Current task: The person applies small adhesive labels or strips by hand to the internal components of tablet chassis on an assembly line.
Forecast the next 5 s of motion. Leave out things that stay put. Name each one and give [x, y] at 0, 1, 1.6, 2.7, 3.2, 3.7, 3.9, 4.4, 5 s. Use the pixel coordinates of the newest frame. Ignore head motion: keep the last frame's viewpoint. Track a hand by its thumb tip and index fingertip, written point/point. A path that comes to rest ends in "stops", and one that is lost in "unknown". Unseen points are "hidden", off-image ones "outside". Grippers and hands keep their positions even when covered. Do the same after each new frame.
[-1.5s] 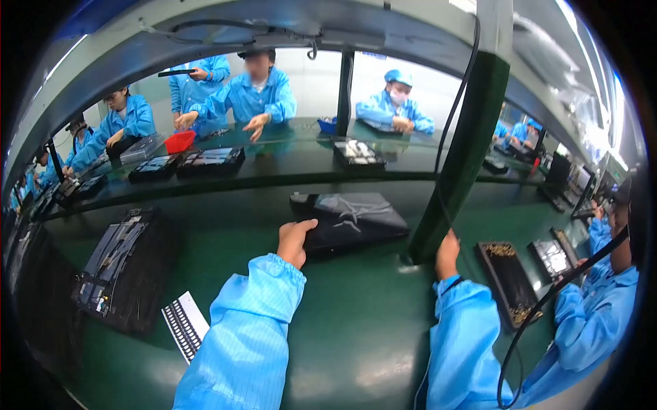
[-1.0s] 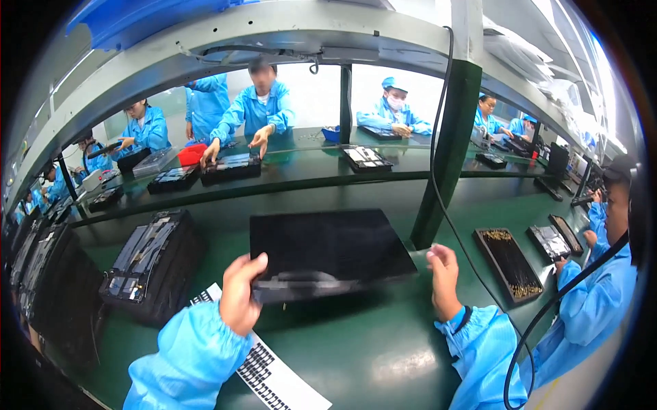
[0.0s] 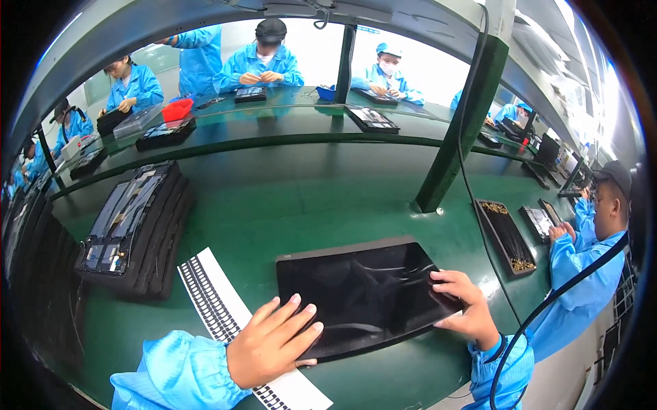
tablet chassis: [364, 299] [347, 271] [343, 290] [342, 292] [343, 291] [343, 291] [343, 291] [345, 293] [338, 292]
white sheet of black adhesive labels: [234, 328] [234, 328] [234, 328] [234, 328] [247, 343] [247, 339] [246, 339] [241, 334] [241, 334]
left hand: [310, 363]/[319, 327] [283, 268]/[287, 258] [280, 333]/[289, 317] [285, 283]/[292, 269] outside/[295, 389] outside/[302, 404] outside/[300, 406] [306, 380]/[324, 367] [305, 377]/[320, 372]
right hand: [435, 327]/[435, 288] [421, 265]/[421, 277] [419, 285]/[424, 278] [414, 293]/[418, 286] outside outside outside [365, 337]/[364, 334] [354, 348]/[358, 343]

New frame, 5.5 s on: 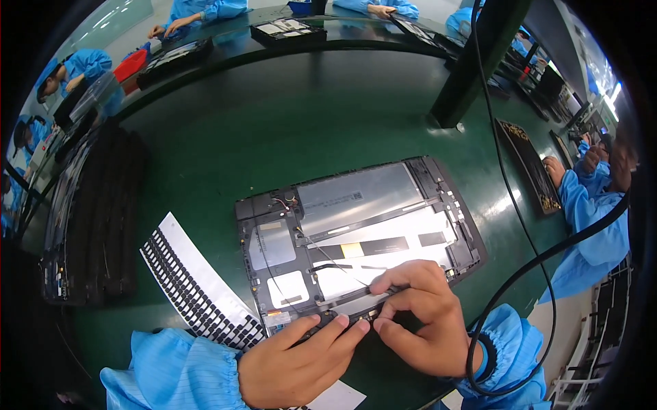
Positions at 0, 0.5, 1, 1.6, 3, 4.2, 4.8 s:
white sheet of black adhesive labels: [228, 316] [228, 316] [228, 316] [245, 319] [238, 325] [178, 263] [178, 263]
left hand: [331, 362]/[344, 351] [331, 362]/[337, 353] [336, 363]/[344, 340] outside/[331, 380] outside/[326, 389] [356, 353]/[388, 329] [398, 336]/[420, 310]
right hand: [385, 325]/[391, 321] [386, 327]/[384, 316] [380, 335]/[379, 321] [346, 407]/[355, 406] outside [442, 299]/[446, 295] [443, 299]/[444, 294]

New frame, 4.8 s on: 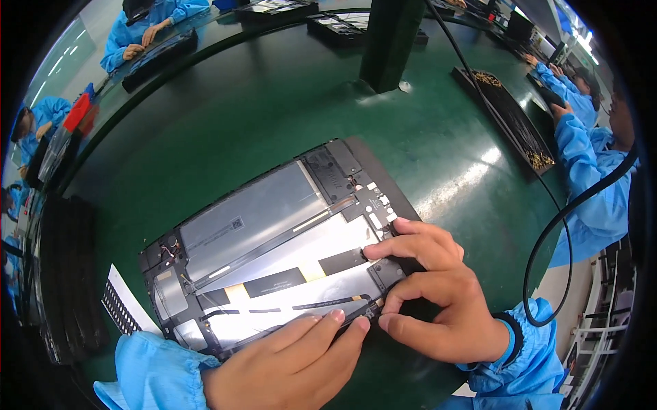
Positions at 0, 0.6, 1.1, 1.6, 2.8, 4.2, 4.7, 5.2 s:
tablet chassis: [277, 261] [281, 259] [273, 263] [272, 257] [48, 279] [37, 277] stops
black foam pad: hidden hidden hidden [310, 310] [85, 289] hidden hidden hidden
tablet chassis: [354, 26] [354, 26] [354, 26] [354, 26] [354, 26] [263, 45] [249, 50] [187, 68]
left hand: [331, 375]/[353, 347] [330, 372]/[348, 347] [338, 362]/[361, 345] [224, 341]/[173, 289] [72, 348]/[48, 338] [206, 140]/[187, 103] [233, 102]/[210, 85] [130, 108]/[129, 113]
right hand: [395, 321]/[395, 317] [393, 321]/[393, 311] [392, 319]/[393, 313] [412, 212]/[416, 194] [42, 162]/[55, 165] [323, 55]/[339, 48] [303, 53]/[320, 52] [279, 41]/[280, 49]

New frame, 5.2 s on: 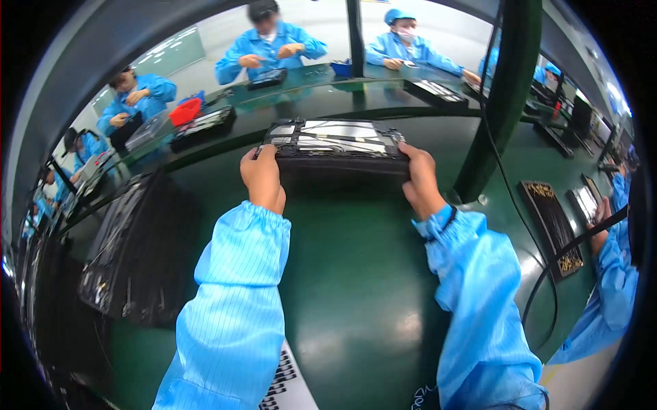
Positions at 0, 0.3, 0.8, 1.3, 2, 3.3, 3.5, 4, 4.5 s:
tablet chassis: [335, 141] [333, 185] [380, 305] [360, 330] [360, 330] [363, 314] [364, 313] [365, 313] [357, 320]
white sheet of black adhesive labels: [287, 384] [287, 384] [288, 347] [290, 352] [273, 356] [248, 329] stops
left hand: [267, 145]/[259, 147] [239, 254]/[221, 216] [273, 379]/[266, 333] [288, 378]/[283, 339] [277, 387]/[266, 336] [345, 406]/[358, 399] [344, 406]/[357, 398] [344, 404]/[356, 397] [348, 397]/[365, 390]
right hand: [397, 137]/[395, 142] [443, 173]/[424, 171] [468, 292]/[470, 279] [297, 367]/[303, 356] [360, 361]/[363, 360] [399, 381]/[402, 376] [409, 380]/[409, 371] [404, 386]/[397, 373] [398, 397]/[391, 380]

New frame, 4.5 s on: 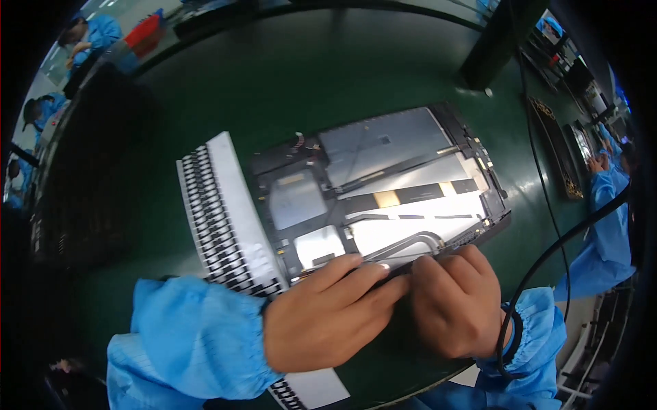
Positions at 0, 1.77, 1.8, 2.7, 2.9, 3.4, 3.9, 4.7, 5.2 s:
tablet chassis: [378, 197] [406, 193] [406, 186] [414, 171] [416, 172] [426, 169] [424, 169] [410, 193] [159, 126]
left hand: [364, 314]/[385, 303] [343, 349]/[377, 319] [363, 339]/[398, 308] [436, 300]/[463, 265] [445, 288]/[467, 259] [444, 284]/[465, 260] [425, 280]/[457, 262] [271, 264]/[254, 210] [165, 357]/[90, 252]
right hand: [426, 310]/[420, 286] [510, 222]/[505, 224] [508, 224]/[504, 225] [482, 244]/[487, 241] [488, 245]/[494, 239] [483, 251]/[487, 238] [478, 237]/[482, 229] [479, 180]/[478, 177] [462, 70]/[431, 57]

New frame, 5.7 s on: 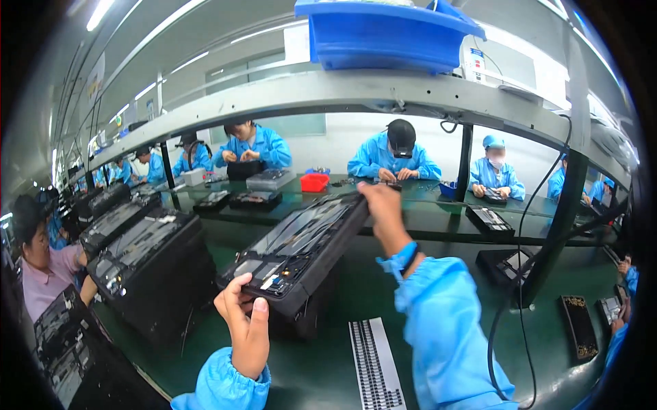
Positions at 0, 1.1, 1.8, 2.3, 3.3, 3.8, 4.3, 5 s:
tablet chassis: [298, 241] [280, 254] [288, 252] stops
tablet chassis: [513, 266] [513, 266] [510, 264] [493, 260] [466, 261] [448, 263] [466, 304] [460, 367]
white sheet of black adhesive labels: [376, 367] [376, 367] [376, 367] [376, 367] [376, 367] [376, 367] [376, 367] [382, 395]
left hand: [261, 300]/[244, 275] [217, 261]/[234, 256] [396, 318]/[405, 305] [447, 291]/[433, 284] [446, 293]/[430, 264] [433, 284]/[409, 263] [394, 363]/[400, 320] [377, 406]/[387, 390]
right hand: [358, 184]/[359, 193] [308, 238]/[331, 236] [502, 282]/[504, 279] [460, 275]/[459, 275] [501, 257]/[511, 262] [478, 264]/[487, 273] [522, 301]/[518, 301] [403, 405]/[408, 401]

